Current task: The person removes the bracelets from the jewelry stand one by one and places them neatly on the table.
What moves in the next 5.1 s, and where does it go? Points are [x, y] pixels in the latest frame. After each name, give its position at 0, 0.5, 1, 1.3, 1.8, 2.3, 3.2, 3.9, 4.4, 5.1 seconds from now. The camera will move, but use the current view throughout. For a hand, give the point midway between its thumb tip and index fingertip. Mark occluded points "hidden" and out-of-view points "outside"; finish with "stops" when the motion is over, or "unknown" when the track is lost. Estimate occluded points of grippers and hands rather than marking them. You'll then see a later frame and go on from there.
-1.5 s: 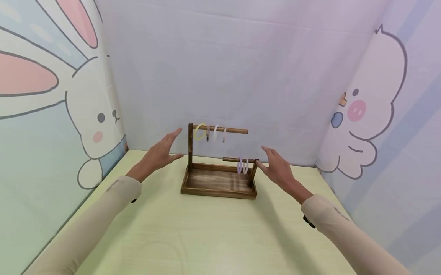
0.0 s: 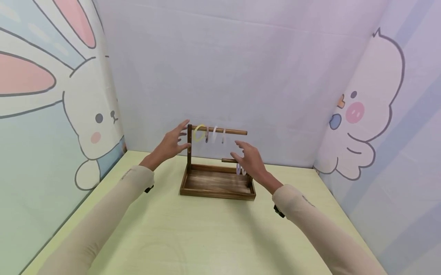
pale pinkish-beige bangle: [223, 136] [223, 136] [223, 136] [223, 136] [222, 137] [221, 136] [223, 136] [228, 137] [232, 138] [243, 140]
right hand: [233, 148] [227, 145] [223, 141] [222, 139] [221, 138] [219, 139] [220, 139] [229, 139] [237, 139] [249, 140]

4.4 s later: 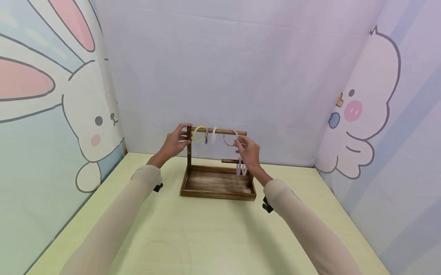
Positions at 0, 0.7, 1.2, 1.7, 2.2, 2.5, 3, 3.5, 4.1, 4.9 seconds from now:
pale pinkish-beige bangle: [231, 138] [242, 140] [249, 139] [251, 141] [249, 143] [246, 146] [238, 149] [231, 155] [214, 165] [194, 186]
right hand: [236, 139] [249, 140] [257, 139] [259, 140] [257, 143] [254, 144] [247, 148] [240, 153] [222, 162] [202, 184]

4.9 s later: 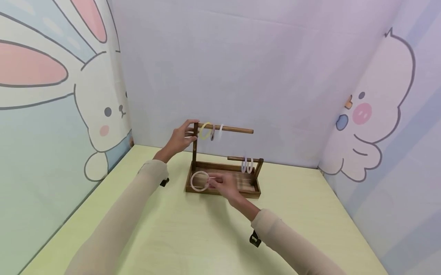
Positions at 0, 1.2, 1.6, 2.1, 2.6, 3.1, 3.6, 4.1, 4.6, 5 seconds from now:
pale pinkish-beige bangle: [200, 181] [190, 198] stops
right hand: [207, 180] [196, 197] [199, 196] [199, 195] [200, 197] [201, 198] [201, 197] [204, 187] [210, 174] [213, 168]

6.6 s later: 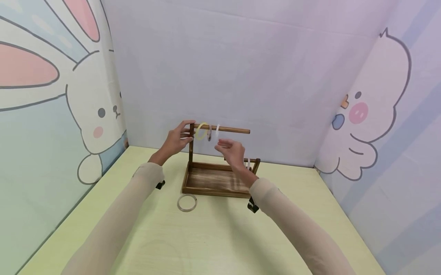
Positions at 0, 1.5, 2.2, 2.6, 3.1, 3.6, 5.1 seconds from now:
white bangle: [217, 133] [217, 133] [218, 134] [219, 134] [226, 135] [231, 136] [241, 137]
right hand: [215, 143] [213, 136] [220, 136] [222, 136] [230, 138] [235, 138] [246, 139]

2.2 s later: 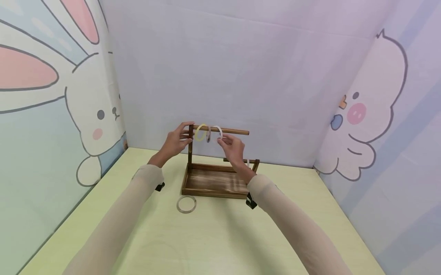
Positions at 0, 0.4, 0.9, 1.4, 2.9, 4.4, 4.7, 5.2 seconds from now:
white bangle: [217, 134] [218, 135] [225, 136] [230, 137] [240, 138] [249, 141] [247, 143] [239, 146]
right hand: [219, 137] [221, 137] [229, 138] [234, 139] [245, 139] [255, 143] [253, 145] [245, 148]

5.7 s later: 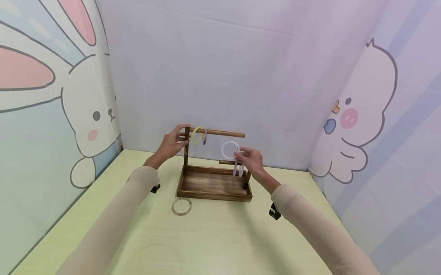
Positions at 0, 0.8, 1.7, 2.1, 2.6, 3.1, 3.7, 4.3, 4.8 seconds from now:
white bangle: [230, 150] [220, 158] [210, 178] [206, 187] [203, 199] [202, 204] [202, 206] stops
right hand: [237, 151] [226, 159] [217, 179] [213, 189] [208, 200] [207, 205] [209, 206] stops

